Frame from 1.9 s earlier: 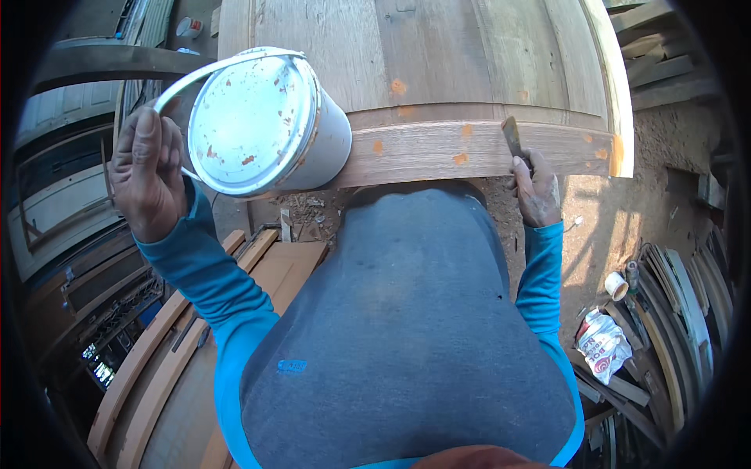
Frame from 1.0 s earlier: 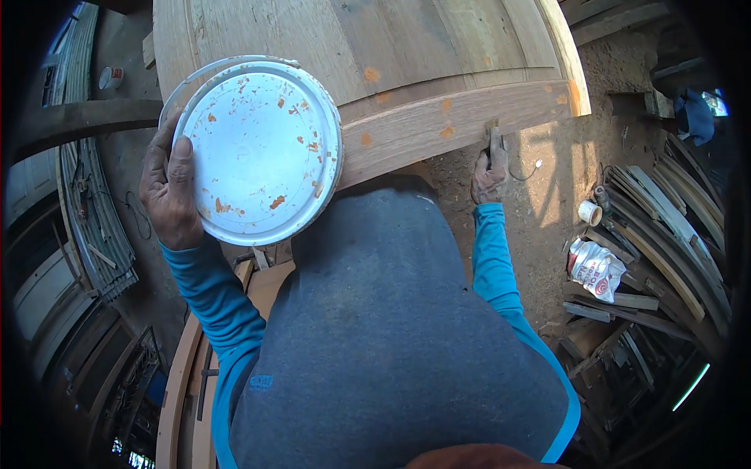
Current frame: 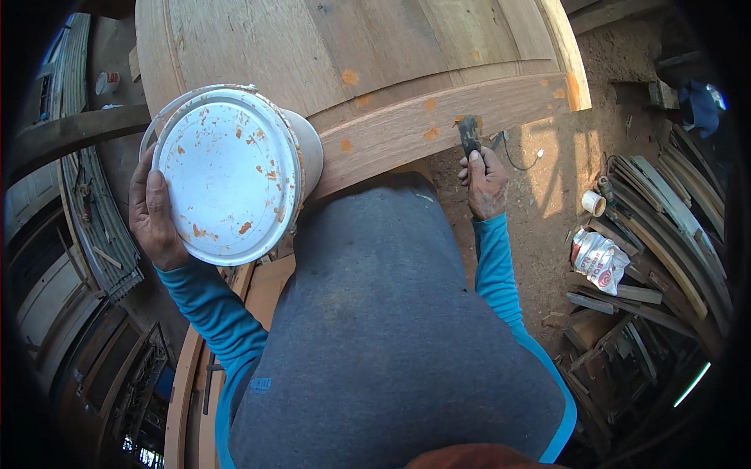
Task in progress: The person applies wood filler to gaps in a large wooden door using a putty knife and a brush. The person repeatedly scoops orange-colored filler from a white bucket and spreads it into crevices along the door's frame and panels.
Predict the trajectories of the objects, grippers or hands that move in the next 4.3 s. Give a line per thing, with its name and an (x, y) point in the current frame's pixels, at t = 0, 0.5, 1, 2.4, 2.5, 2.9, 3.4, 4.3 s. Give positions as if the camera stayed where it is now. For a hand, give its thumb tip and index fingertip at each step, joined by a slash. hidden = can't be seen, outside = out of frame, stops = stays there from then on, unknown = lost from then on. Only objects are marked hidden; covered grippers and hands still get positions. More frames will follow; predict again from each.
round white bucket lid: (223, 177) (220, 181) (211, 194) (234, 179) (230, 180) (233, 178) (230, 164) (237, 174)
metal putty knife: (469, 136) (493, 47) (476, 10) (466, 33) (447, 35) (402, 66) (240, 86) (206, 66)
left hand: (151, 178)/(152, 149) (158, 192)/(149, 173) (155, 205)/(149, 194) (156, 207)/(149, 194) (155, 201)/(150, 186) (152, 189)/(148, 182) (176, 198)/(150, 166) (284, 235)/(148, 204)
right hand: (473, 152)/(465, 156) (501, 62)/(495, 62) (488, 21)/(486, 20) (479, 45)/(472, 30) (466, 53)/(457, 35) (421, 90)/(411, 63) (279, 138)/(264, 71) (235, 87)/(248, 53)

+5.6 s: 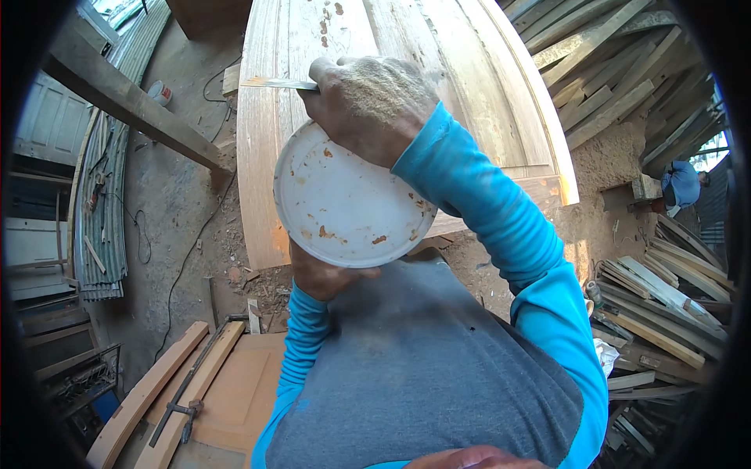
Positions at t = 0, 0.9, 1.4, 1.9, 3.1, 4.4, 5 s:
round white bucket lid: (354, 193) (240, 243) (236, 269) (235, 259) (304, 246) (330, 225) (317, 223)
metal putty knife: (282, 83) hidden hidden (374, 178) (464, 93) (463, 116) (464, 96)
left hand: (380, 264)/(325, 195) (225, 300)/(215, 271) (224, 318)/(216, 293) (211, 312)/(209, 282) (282, 267)/(256, 264) (290, 245)/(267, 235) (281, 251)/(263, 238)
right hand: (312, 97)/(336, 93) (355, 180)/(357, 181) (352, 222)/(354, 218) (393, 169)/(408, 176) (481, 101)/(468, 90) (488, 113)/(472, 113) (479, 102)/(467, 95)

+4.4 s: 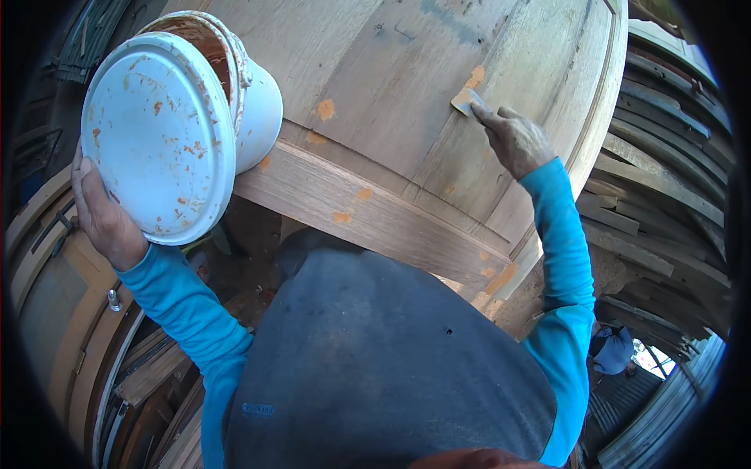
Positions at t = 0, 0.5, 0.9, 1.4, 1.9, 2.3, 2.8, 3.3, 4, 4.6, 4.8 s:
round white bucket lid: (156, 140) (152, 128) (181, 129) (208, 133) (152, 148) (135, 144) (117, 141) (128, 132) (153, 112) (177, 111) (186, 112)
metal putty knife: (467, 103) (489, 84) (453, 131) (434, 179) (436, 166) (446, 165) (438, 159) (435, 166) (470, 163) (458, 141) (454, 144)
left hand: (81, 163)/(89, 132) (82, 161)/(92, 130) (87, 156)/(97, 126) (93, 144)/(102, 116) (84, 158)/(88, 126) (84, 155)/(92, 123) (95, 154)/(89, 129) (86, 161)/(92, 131) (93, 105)/(101, 85) (101, 76)/(119, 62) (105, 77)/(123, 61)
right hand: (500, 127)/(482, 109) (501, 106)/(495, 86) (467, 148)/(470, 149) (451, 200)/(439, 179) (456, 195)/(439, 172) (461, 186)/(449, 161) (456, 184)/(446, 157) (448, 192)/(442, 163) (468, 180)/(475, 155) (462, 165)/(462, 151) (457, 172)/(457, 145)

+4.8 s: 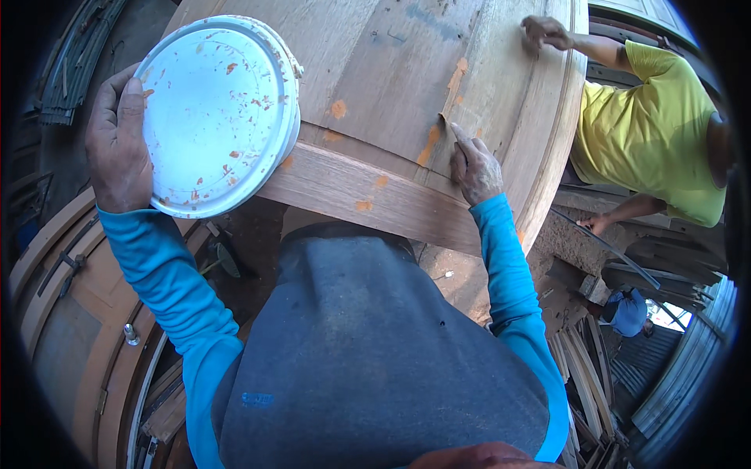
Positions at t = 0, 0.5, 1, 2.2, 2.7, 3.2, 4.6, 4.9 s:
round white bucket lid: (211, 118) (222, 126) (210, 124) (189, 128) (200, 120) (85, 184) (115, 170) (159, 105)
metal putty knife: (448, 128) (449, 140) (460, 102) (459, 117) (451, 132) (251, 29) (261, 113) (362, 96)
left hand: (128, 84)/(141, 73) (135, 89)/(144, 72) (123, 91)/(134, 75) (111, 98)/(119, 85) (110, 83)/(119, 74) (41, 182)/(40, 162) (83, 174)/(83, 157) (99, 134)/(104, 122)
right hand: (456, 152)/(451, 129) (466, 154)/(456, 133) (474, 112)/(478, 124) (473, 139)/(464, 119) (461, 153)/(460, 128) (304, 60)/(275, 24) (301, 124)/(303, 121) (399, 121)/(370, 108)

